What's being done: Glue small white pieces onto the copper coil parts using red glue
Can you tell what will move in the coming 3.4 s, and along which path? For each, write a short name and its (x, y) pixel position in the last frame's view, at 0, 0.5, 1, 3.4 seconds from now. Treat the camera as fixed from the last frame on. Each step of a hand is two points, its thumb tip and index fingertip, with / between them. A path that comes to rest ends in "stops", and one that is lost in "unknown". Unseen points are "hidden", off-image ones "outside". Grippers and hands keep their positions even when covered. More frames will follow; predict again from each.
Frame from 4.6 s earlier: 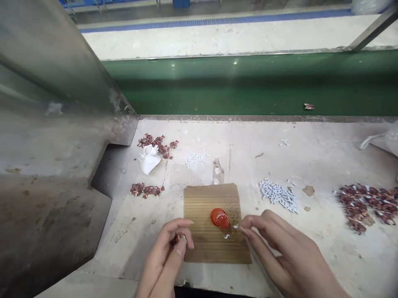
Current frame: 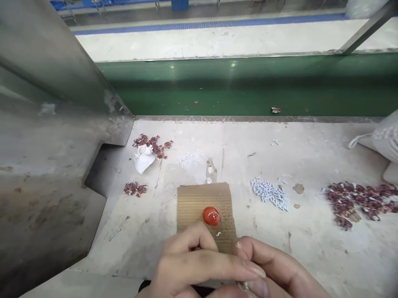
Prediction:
copper coil part: (244, 286) (210, 267) (184, 253) (217, 275)
left hand: outside/(264, 278) outside (200, 261)/(210, 242) outside/(203, 266)

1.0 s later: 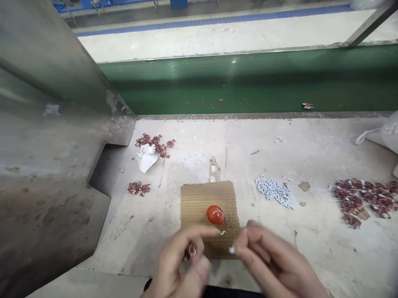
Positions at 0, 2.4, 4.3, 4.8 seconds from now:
copper coil part: (190, 251) (224, 273) (303, 105) (303, 105)
copper coil part: hidden hidden (260, 291) (205, 257)
left hand: (206, 259)/(216, 240) outside/(209, 264) outside/(279, 267) outside

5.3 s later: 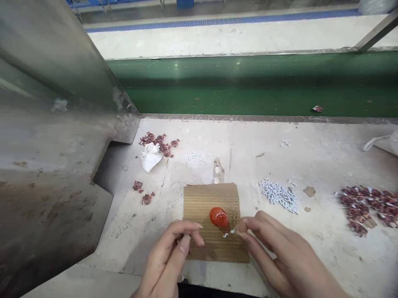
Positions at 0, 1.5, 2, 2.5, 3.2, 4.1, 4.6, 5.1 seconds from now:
copper coil part: (182, 239) hidden outside (237, 135) (267, 105) stops
copper coil part: (147, 199) (147, 199) (147, 199) (147, 199) hidden hidden hidden (189, 242)
small white plastic piece: (233, 232) hidden outside (242, 135) hidden hidden hidden hidden

